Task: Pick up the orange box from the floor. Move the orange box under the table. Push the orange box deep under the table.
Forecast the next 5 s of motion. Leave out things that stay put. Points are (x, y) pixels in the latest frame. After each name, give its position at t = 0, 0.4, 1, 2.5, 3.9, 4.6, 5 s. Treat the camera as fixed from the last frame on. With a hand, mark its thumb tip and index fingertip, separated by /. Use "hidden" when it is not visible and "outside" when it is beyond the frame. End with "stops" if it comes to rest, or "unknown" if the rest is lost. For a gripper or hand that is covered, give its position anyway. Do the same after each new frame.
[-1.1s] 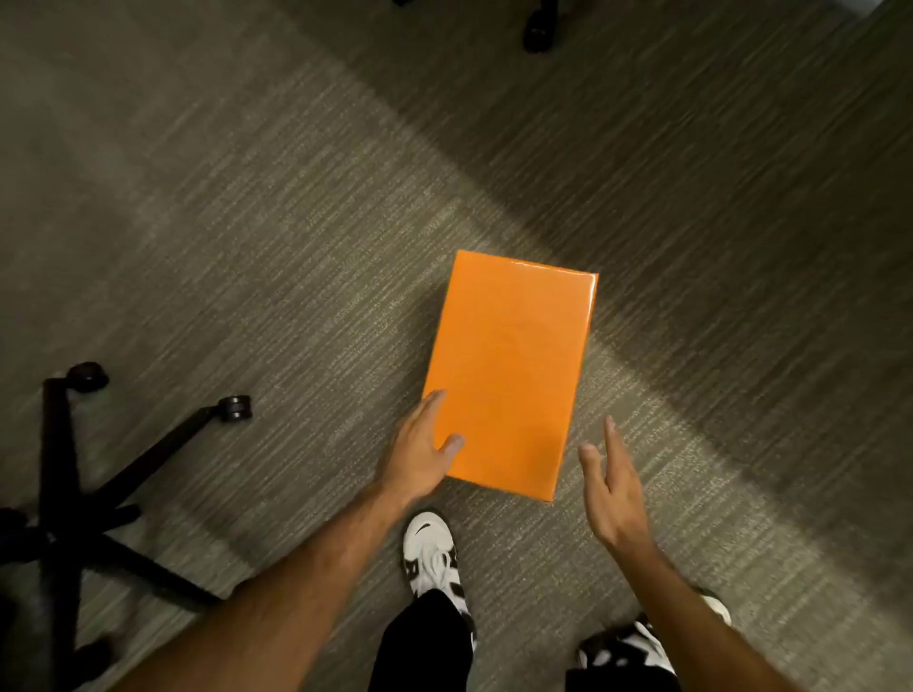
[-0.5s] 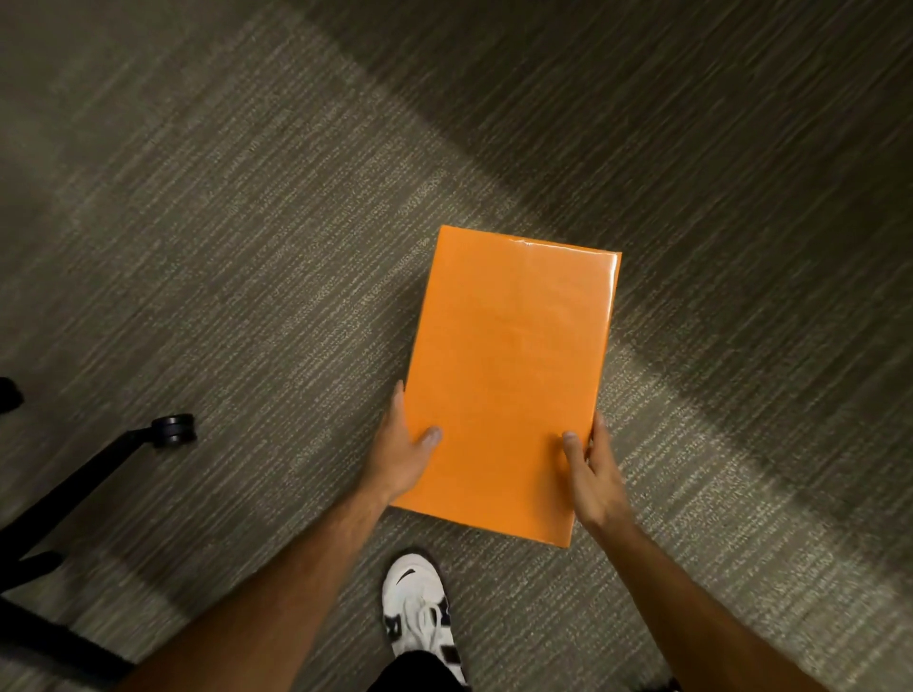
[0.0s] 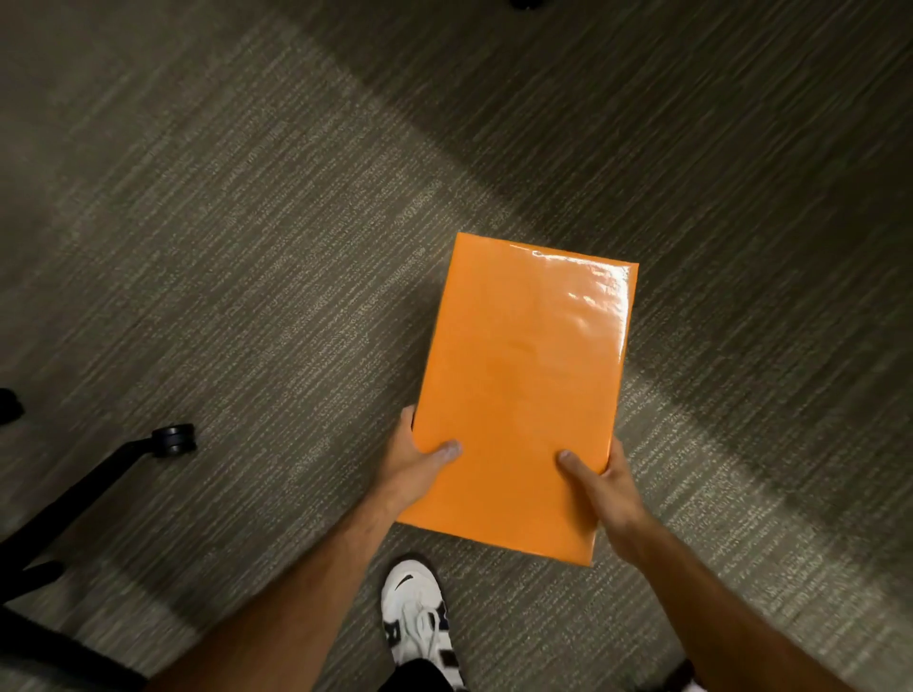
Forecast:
orange box: (522, 394) (682, 366) outside outside outside outside outside
left hand: (461, 446)/(436, 411) (589, 412)/(548, 353) outside outside outside outside outside
right hand: (561, 458)/(588, 432) (749, 461)/(772, 423) outside outside outside outside outside

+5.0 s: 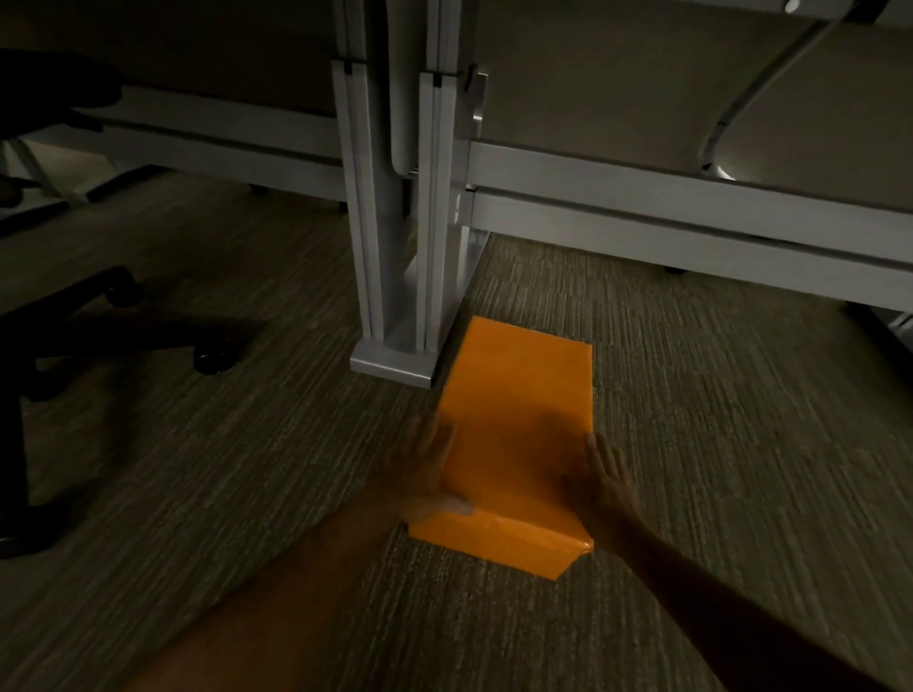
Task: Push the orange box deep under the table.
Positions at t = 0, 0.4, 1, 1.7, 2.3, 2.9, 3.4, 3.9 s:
orange box: (515, 437) (515, 435) (513, 431) (490, 398) stops
left hand: (468, 513)/(452, 419) (460, 533)/(452, 419) (460, 515)/(451, 412) (437, 472)/(427, 386) (454, 451)/(430, 379) (450, 458)/(420, 379) (443, 458)/(418, 377) (441, 453)/(421, 389)
right hand: (557, 470)/(590, 433) (543, 478)/(576, 436) (552, 481)/(578, 448) (517, 441)/(559, 408) (520, 432)/(560, 402) (504, 488)/(536, 410) (501, 485)/(530, 406) (504, 478)/(524, 411)

